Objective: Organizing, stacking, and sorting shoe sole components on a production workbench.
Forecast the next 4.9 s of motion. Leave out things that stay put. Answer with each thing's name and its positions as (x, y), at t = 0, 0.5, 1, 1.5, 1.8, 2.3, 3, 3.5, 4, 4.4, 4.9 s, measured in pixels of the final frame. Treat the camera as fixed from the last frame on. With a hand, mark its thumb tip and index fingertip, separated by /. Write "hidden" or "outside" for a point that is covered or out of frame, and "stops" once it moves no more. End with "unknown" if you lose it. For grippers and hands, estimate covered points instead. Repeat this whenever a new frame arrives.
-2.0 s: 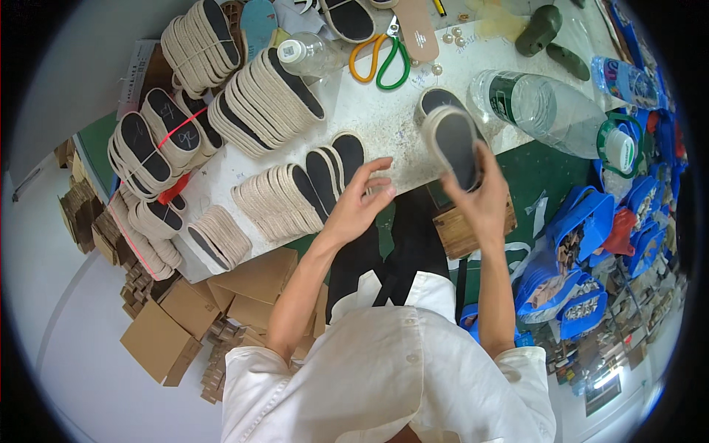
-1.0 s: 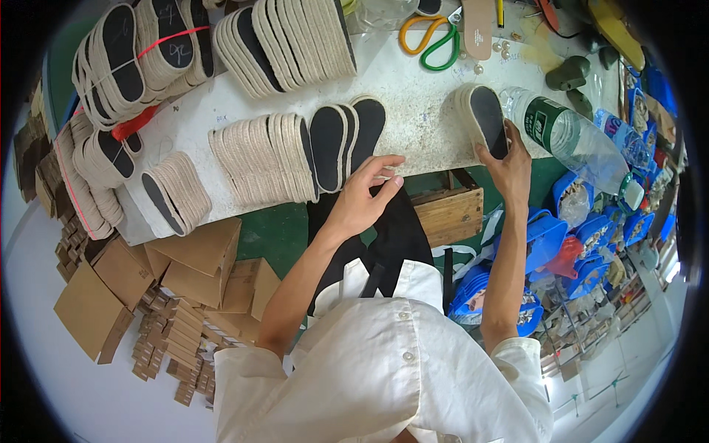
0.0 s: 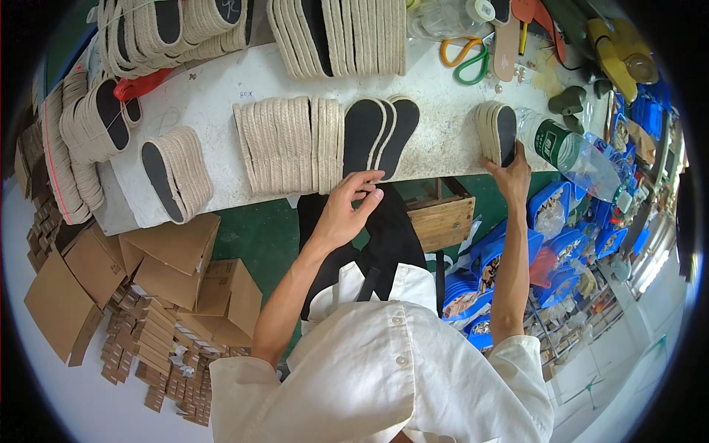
small stack of jute soles: (496, 133) (496, 137) (491, 136) (465, 152) (410, 151) (385, 142) (465, 129) stops
small bunch of black-faced jute soles: (379, 135) (379, 135) (379, 135) (376, 133) (367, 143) (363, 152) (365, 150) (356, 151) (345, 146) (346, 147) (339, 143)
left hand: (380, 195)/(380, 176) (399, 197)/(399, 179) (410, 184)/(416, 155) (389, 153)/(404, 100) (357, 151)/(362, 96) (359, 155)/(359, 94) (362, 152)/(372, 100) (355, 162)/(363, 97) (342, 157)/(350, 97) (347, 153)/(355, 91) (348, 127)/(343, 85)
right hand: (485, 161)/(510, 139) (487, 162)/(512, 147) (480, 159)/(509, 140) (448, 181)/(472, 157) (399, 188)/(418, 151) (379, 180)/(406, 141) (454, 152)/(490, 131) (340, 202)/(364, 153) (331, 191)/(347, 158) (325, 190)/(352, 147) (307, 182)/(350, 141)

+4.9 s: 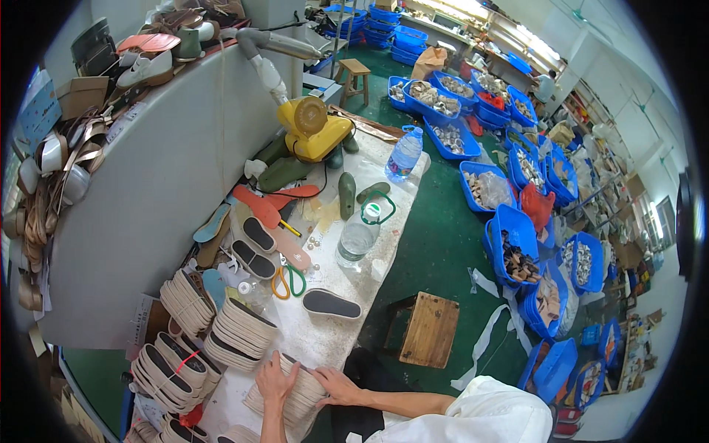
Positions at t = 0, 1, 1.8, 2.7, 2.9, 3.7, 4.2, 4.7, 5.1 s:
small bunch of black-faced jute soles: (301, 378) (302, 375) (300, 372) (282, 362) stops
string-tied pair of soles: (254, 259) (254, 259) (254, 259) (254, 259) (251, 260) (296, 300) (297, 328) (295, 343) (305, 378)
left hand: (299, 366)/(275, 353) (299, 366)/(274, 353) (305, 363)/(280, 353) (324, 384)/(311, 372) (333, 390)/(322, 378) (303, 337)/(292, 329) (310, 345)/(301, 336) (311, 354)/(305, 350) (324, 375)/(318, 373)
right hand: (317, 405)/(310, 370) (320, 402)/(308, 371) (327, 400)/(316, 373) (301, 293)/(296, 273) (271, 281)/(263, 263) (342, 293)/(331, 295) (338, 361)/(326, 338) (346, 367)/(332, 349) (345, 369)/(329, 352)

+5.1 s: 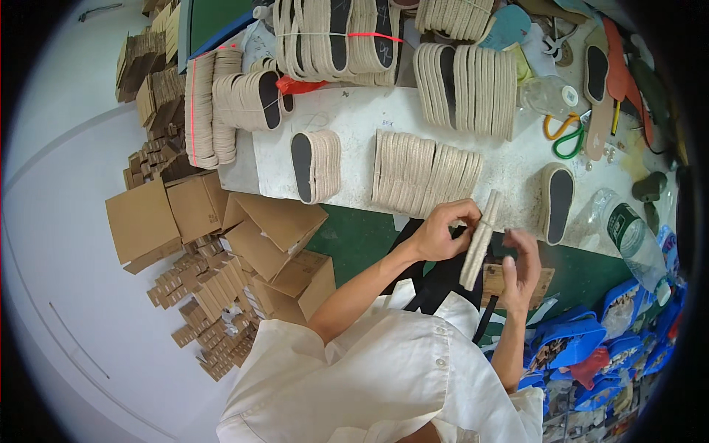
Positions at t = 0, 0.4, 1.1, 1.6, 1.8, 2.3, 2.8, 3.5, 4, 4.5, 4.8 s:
string-tied pair of soles: (481, 236) (440, 243) (470, 215) (472, 219) (475, 216) (488, 217) (504, 222) (488, 211) (498, 219) (589, 144) (576, 89)
left hand: (477, 232)/(477, 224) (443, 230)/(455, 228) (447, 226)/(449, 181) (462, 229)/(451, 174) (469, 227)/(459, 172) (479, 226)/(477, 171) (496, 227)/(484, 172) (487, 220)/(473, 165) (491, 210)/(484, 166) (442, 192)/(428, 156) (419, 198)/(408, 171)
right hand: (496, 264)/(509, 231) (457, 263)/(474, 219) (469, 244)/(482, 222) (470, 247)/(478, 228) (474, 246)/(474, 230) (496, 245)/(482, 230) (513, 241)/(475, 231) (478, 243)/(475, 226) (508, 234)/(473, 235) (574, 167)/(583, 169) (569, 120)/(587, 120)

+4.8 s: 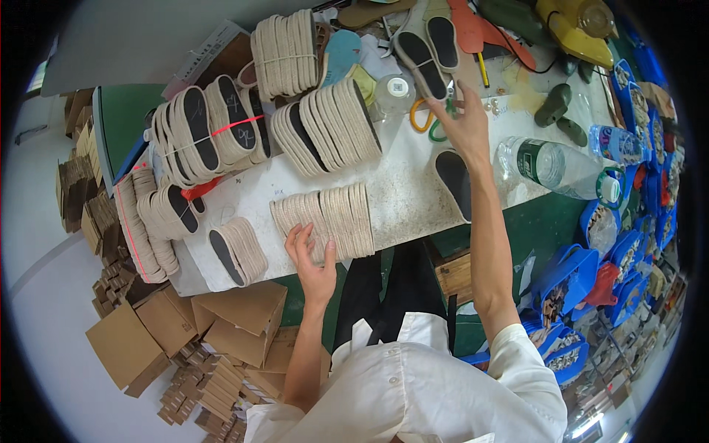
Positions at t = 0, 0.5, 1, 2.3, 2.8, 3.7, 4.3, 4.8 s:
small stack of jute soles: (453, 183) (450, 179) (454, 175) (454, 176) (433, 213) (398, 238) (396, 242) (393, 245)
left hand: (329, 244)/(309, 225) (291, 240)/(268, 226) (302, 243)/(281, 228) (310, 248)/(292, 232) (372, 246)/(357, 212) (402, 248)/(388, 202) (398, 253)/(384, 206) (392, 256)/(377, 207)
right hand: (431, 101)/(454, 89) (450, 202)/(478, 162) (448, 194)/(480, 166) (452, 196)/(481, 166) (426, 243)/(443, 199) (401, 274)/(408, 223) (397, 280)/(409, 221) (395, 284)/(404, 223)

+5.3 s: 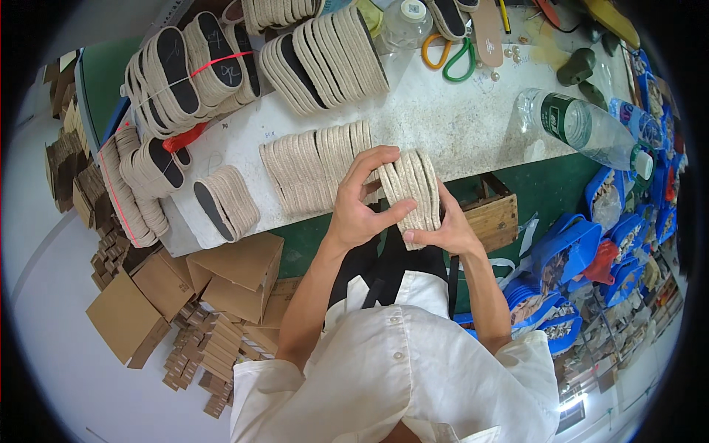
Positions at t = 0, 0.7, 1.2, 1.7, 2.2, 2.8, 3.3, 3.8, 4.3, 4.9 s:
small stack of jute soles: (412, 195) (418, 197) (412, 196) (469, 133) (464, 143) stops
small bunch of black-faced jute soles: (360, 136) (360, 136) (360, 136) (360, 136) (363, 164) (386, 171) (420, 198) (428, 198) (480, 145) (476, 151)
left hand: (408, 207)/(394, 154) (415, 209)/(402, 161) (408, 205)/(394, 161) (344, 182)/(331, 161) (353, 165)/(348, 136) (353, 166)/(344, 136) (421, 237)/(407, 167) (429, 225)/(415, 181) (288, 183)/(261, 169) (300, 182)/(290, 164)
right hand: (405, 237)/(415, 172) (413, 238)/(417, 175) (408, 239)/(414, 176) (457, 157)/(492, 128) (359, 164)/(354, 118) (389, 179)/(389, 139) (418, 229)/(458, 143) (411, 241)/(449, 174) (476, 171)/(504, 134) (348, 192)/(369, 148)

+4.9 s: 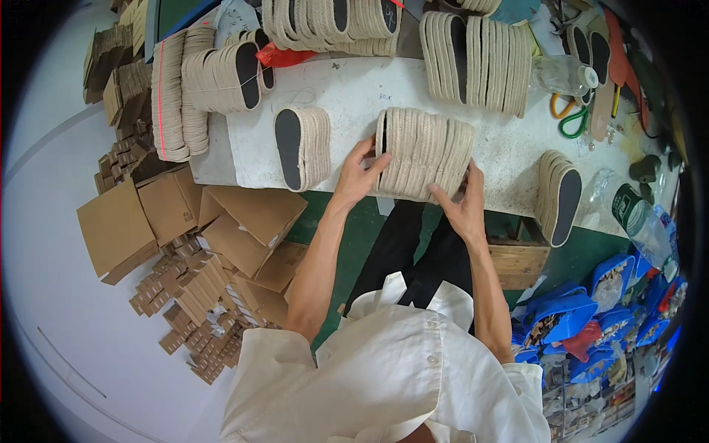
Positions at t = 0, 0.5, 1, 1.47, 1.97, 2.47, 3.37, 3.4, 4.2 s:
long row of jute soles: (424, 154) (442, 157) (451, 158) stops
left hand: (391, 158)/(383, 135) (392, 157)/(392, 140) (416, 163)/(404, 137) (417, 166)/(402, 131) (434, 153)/(427, 118) (431, 153)/(425, 119) (440, 148)/(428, 114) (442, 149)/(430, 114) (459, 159)/(436, 116)
right hand: (435, 188)/(468, 155) (457, 185)/(489, 159) (458, 184)/(488, 158) (449, 180)/(509, 147) (438, 176)/(505, 139) (434, 174)/(499, 137) (450, 176)/(493, 138) (452, 176)/(492, 138) (462, 175)/(495, 135)

